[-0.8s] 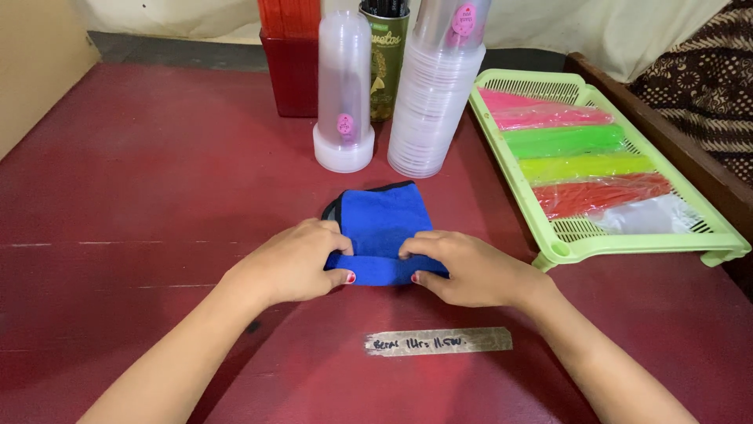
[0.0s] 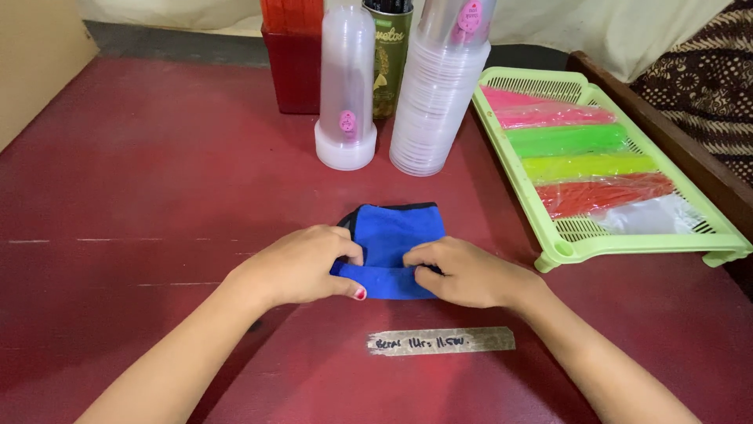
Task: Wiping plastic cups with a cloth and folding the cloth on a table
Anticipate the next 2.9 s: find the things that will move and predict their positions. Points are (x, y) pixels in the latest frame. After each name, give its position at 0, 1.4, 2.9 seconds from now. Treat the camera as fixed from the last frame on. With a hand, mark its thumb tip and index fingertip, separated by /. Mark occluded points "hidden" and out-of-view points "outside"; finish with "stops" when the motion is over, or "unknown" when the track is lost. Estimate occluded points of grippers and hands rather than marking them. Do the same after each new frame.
left hand: (355, 296)/(347, 276) (362, 293)/(362, 262) (362, 271)/(358, 244)
right hand: (423, 272)/(398, 276) (411, 274)/(393, 253) (420, 254)/(406, 241)

